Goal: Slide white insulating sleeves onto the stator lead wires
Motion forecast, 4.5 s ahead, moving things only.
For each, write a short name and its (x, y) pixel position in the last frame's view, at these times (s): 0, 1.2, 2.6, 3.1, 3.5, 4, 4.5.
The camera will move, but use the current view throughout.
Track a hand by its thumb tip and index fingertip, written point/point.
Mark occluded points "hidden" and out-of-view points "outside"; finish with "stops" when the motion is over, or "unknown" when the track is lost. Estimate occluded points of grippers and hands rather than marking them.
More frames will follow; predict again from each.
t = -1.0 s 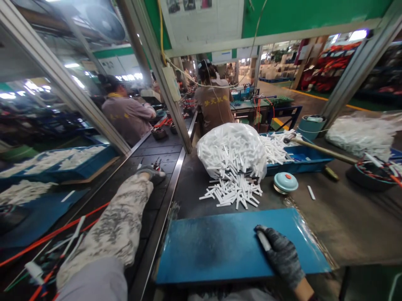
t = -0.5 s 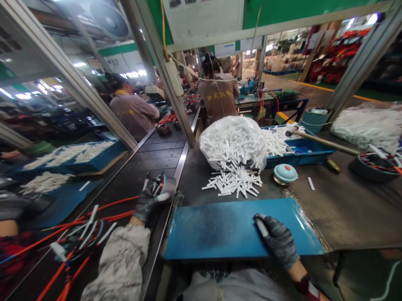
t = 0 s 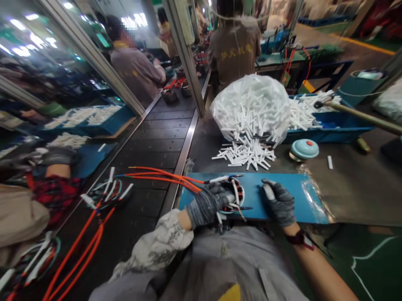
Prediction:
stator with orange lead wires: (230, 196) (236, 197) (239, 196) (238, 197) (229, 189) stops
white insulating sleeve: hidden (220, 176) (232, 181) hidden hidden hidden hidden
white insulating sleeve: hidden hidden hidden hidden hidden (262, 185) (242, 181)
left hand: (226, 211)/(232, 199) (218, 177)/(221, 173) (236, 180)/(227, 177) (235, 219)/(239, 202) (242, 201)/(234, 181) (229, 190)/(233, 184) (229, 191)/(234, 189)
right hand: (265, 187)/(262, 182) (229, 183)/(230, 184) (241, 178)/(239, 177) (245, 165)/(244, 163) (242, 159)/(241, 157) (265, 185)/(263, 183) (242, 186)/(235, 184)

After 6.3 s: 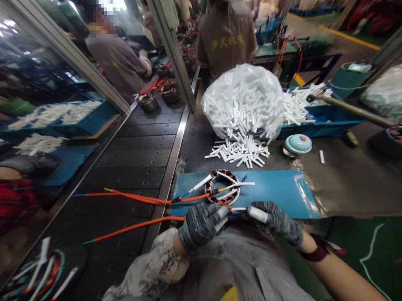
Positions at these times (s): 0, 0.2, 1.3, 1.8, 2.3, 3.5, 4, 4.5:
stator with orange lead wires: (223, 188) (222, 188) (223, 189) (193, 192) (125, 172) (66, 180) stops
white insulating sleeve: (200, 184) (199, 184) (200, 180) (168, 185) hidden (44, 187) stops
white insulating sleeve: (247, 184) (246, 183) (247, 183) (209, 173) (121, 151) (54, 157) stops
white insulating sleeve: (241, 209) (238, 209) (246, 227) (220, 198) (141, 150) (89, 146) stops
left hand: (226, 217)/(230, 210) (226, 217)/(229, 210) (226, 214)/(232, 185) (199, 205)/(201, 183) (145, 166)/(119, 157) (181, 148)/(175, 142) stops
right hand: (247, 210)/(249, 223) (243, 207)/(250, 220) (268, 187)/(258, 189) (264, 197)/(259, 191) (264, 196)/(259, 191) (260, 194)/(258, 188) stops

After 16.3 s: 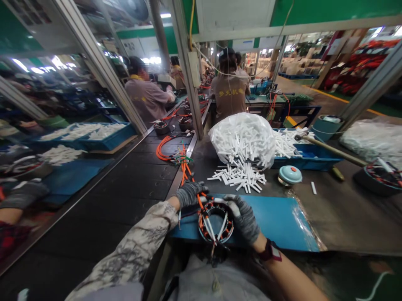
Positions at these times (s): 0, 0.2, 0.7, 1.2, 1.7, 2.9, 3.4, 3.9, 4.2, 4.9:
stator with orange leads and connector harness: (216, 222) (220, 218) (226, 212) (227, 212) (227, 214) (228, 214) (228, 214) (221, 203) (220, 203) (224, 202)
left hand: (204, 199)/(208, 191) (203, 194)/(201, 188) (212, 202)/(212, 188) (219, 191)/(222, 186) (214, 191)/(217, 185) (223, 195)/(222, 198) (231, 190)/(232, 193) (213, 208)/(218, 200) (218, 206)/(223, 201) (221, 208)/(227, 200)
right hand: (231, 201)/(224, 199) (234, 185)/(227, 187) (230, 185)/(225, 183) (237, 190)/(230, 186) (226, 191)/(227, 197) (224, 196)/(225, 196) (237, 190)/(235, 186) (255, 187)/(255, 185) (256, 186)/(257, 179) (255, 198)/(254, 198)

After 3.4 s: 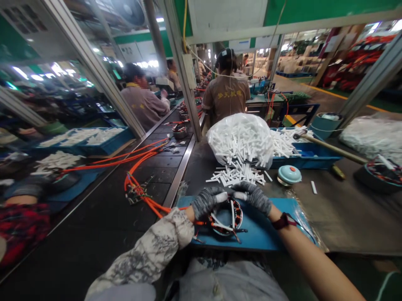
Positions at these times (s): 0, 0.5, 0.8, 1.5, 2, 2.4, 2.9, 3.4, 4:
stator with orange leads and connector harness: (226, 217) (218, 205) stops
white insulating sleeve: hidden hidden hidden (251, 201) (235, 200) (236, 201) (238, 201) stops
left hand: (227, 193)/(230, 195) (210, 211)/(215, 203) (215, 209)/(221, 203) (218, 211)/(224, 202) (218, 210)/(225, 203) (218, 212)/(226, 204) (217, 213)/(224, 203) (209, 237)/(214, 233) (218, 229)/(228, 224)
right hand: (235, 191)/(233, 188) (253, 188)/(254, 185) (255, 186)/(256, 180) (253, 200)/(252, 199) (235, 201)/(229, 198) (234, 204)/(231, 198) (231, 196)/(238, 206) (260, 185)/(261, 182) (245, 221)/(241, 217)

